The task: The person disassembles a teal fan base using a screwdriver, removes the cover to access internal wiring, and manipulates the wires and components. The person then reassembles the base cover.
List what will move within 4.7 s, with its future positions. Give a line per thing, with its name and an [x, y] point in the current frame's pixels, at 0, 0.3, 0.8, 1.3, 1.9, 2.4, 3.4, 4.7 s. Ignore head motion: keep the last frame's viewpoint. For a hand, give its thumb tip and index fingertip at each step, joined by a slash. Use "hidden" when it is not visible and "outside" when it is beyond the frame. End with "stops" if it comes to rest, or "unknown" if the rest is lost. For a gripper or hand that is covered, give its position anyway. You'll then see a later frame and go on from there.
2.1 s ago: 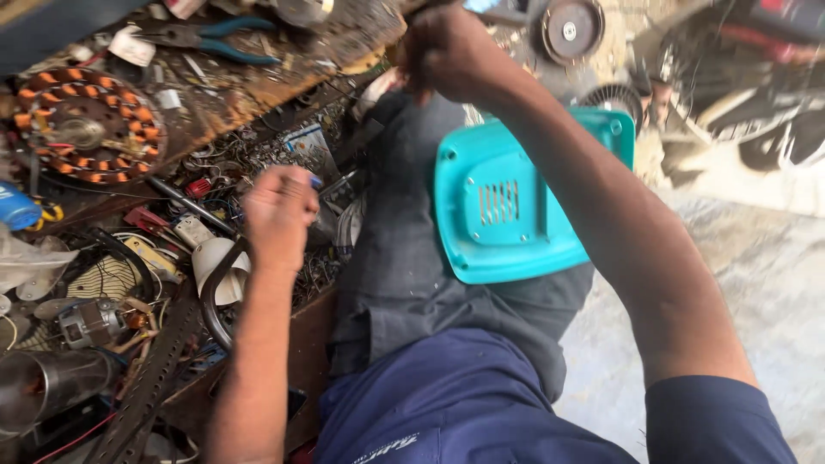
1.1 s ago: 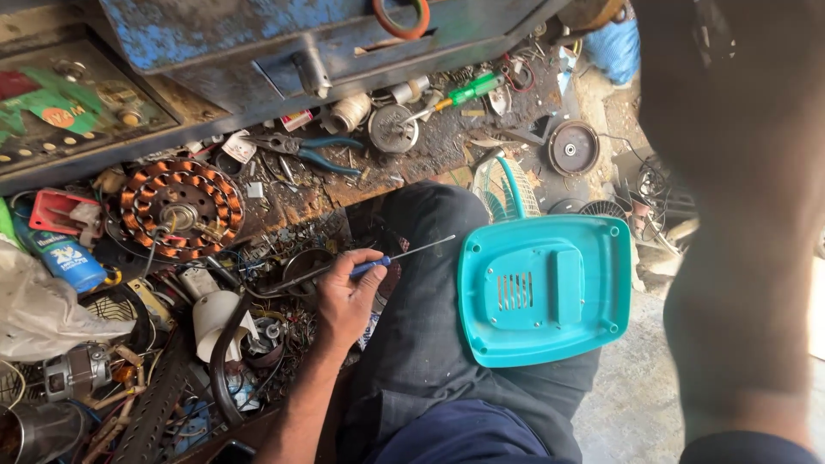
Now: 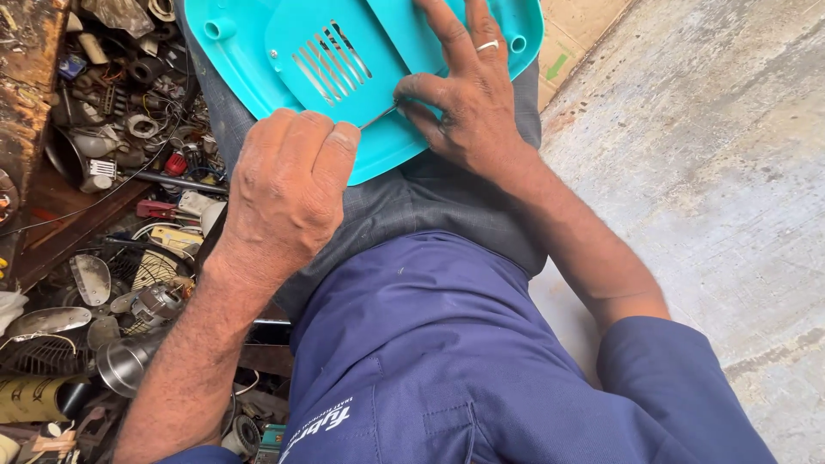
teal plastic fan base cover: [363, 52] [366, 51] [364, 52] [365, 44] [366, 44] [366, 46] [365, 45] [371, 35]
blue-handled screwdriver: [369, 122] [369, 120] [388, 122] [395, 116] hidden hidden hidden hidden
left hand: [334, 150]/[345, 127] [332, 146]/[343, 124] [375, 156]/[364, 149] [395, 147]/[384, 144] [402, 152]/[390, 144] [413, 151]/[389, 151] [431, 158]/[418, 147] [365, 129]/[350, 133]
right hand: [409, 111]/[408, 99] [407, 109]/[411, 95] [403, 121]/[399, 98] [397, 107]/[397, 100] [399, 99]/[398, 93] [398, 101]/[401, 93] [400, 96]/[403, 84] [405, 99]/[411, 94]

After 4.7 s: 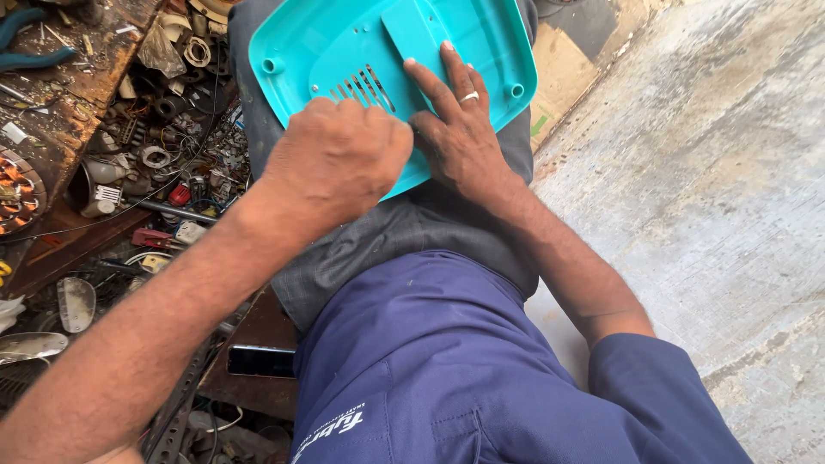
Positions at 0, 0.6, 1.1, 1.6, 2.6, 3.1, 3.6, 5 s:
teal plastic fan base cover: [392, 80] [400, 79] [374, 84] [374, 84] [404, 56] [401, 57] [405, 57] [391, 50]
blue-handled screwdriver: hidden [247, 177] [220, 154] [237, 167] [451, 93] [447, 76] [444, 74] hidden
left hand: [390, 149]/[376, 151] [244, 175]/[222, 184] [216, 161]/[206, 158] [229, 186]/[223, 172] [414, 109]/[435, 92] [427, 80]/[431, 70] [431, 83]/[422, 71] [455, 75]/[448, 80]
right hand: [416, 135]/[422, 131] [438, 144]/[434, 127] outside outside [454, 92]/[452, 79] [453, 92]/[452, 78] [455, 90]/[452, 74] [470, 87]/[462, 76]

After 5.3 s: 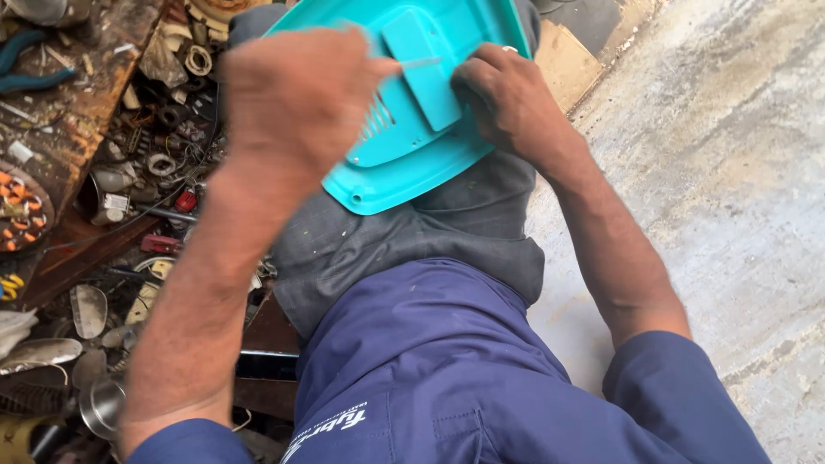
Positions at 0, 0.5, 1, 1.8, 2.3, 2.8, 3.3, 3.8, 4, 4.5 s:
teal plastic fan base cover: [402, 84] [395, 93] [401, 92] [380, 99] [380, 99] [397, 98] [400, 105] stops
blue-handled screwdriver: [402, 66] [246, 138] [260, 124] [271, 152] [282, 176] [239, 106] [269, 125] [277, 120] [297, 112] [295, 106]
left hand: [386, 72]/[344, 87] [232, 138]/[224, 143] [251, 141]/[230, 122] [269, 164]/[254, 150] [274, 194]/[262, 187] [233, 108]/[215, 110] [259, 144]/[247, 136] [262, 139]/[258, 127] [280, 133]/[267, 141] [268, 131]/[246, 135]
right hand: [466, 94]/[458, 82] [468, 87]/[467, 78] [478, 80]/[469, 77] unknown

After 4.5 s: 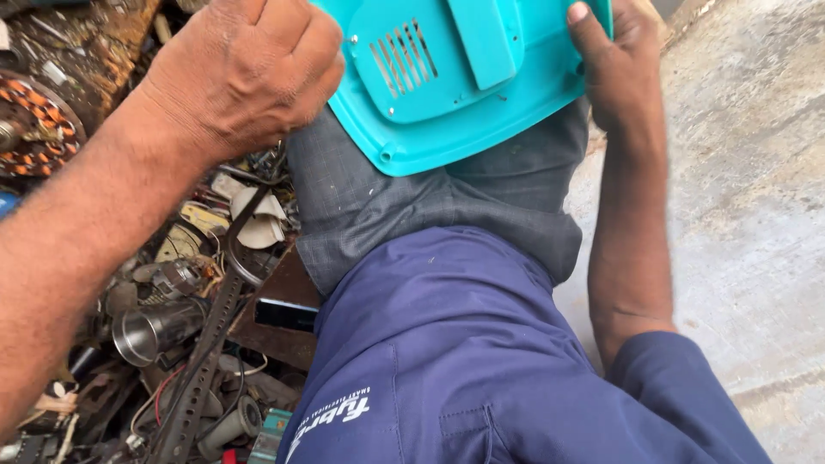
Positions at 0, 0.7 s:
left hand: [303, 67]/[279, 68] [277, 32]/[261, 51]

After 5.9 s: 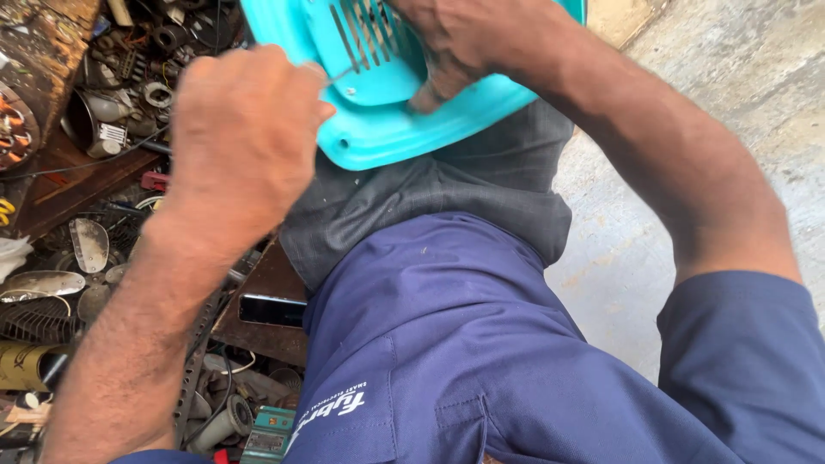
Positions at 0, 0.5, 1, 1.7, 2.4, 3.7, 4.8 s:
teal plastic fan base cover: hidden hidden outside [418, 110] [426, 111] [449, 108] [459, 108]
blue-handled screwdriver: [335, 77] [289, 64] [178, 64] [240, 81] [284, 93] [317, 117] [326, 134]
left hand: [319, 110]/[297, 97] [269, 90]/[231, 82] [215, 30]/[218, 50] [243, 66]/[283, 71] [288, 117]/[336, 72] [340, 161]/[396, 131] [372, 155]/[399, 137]

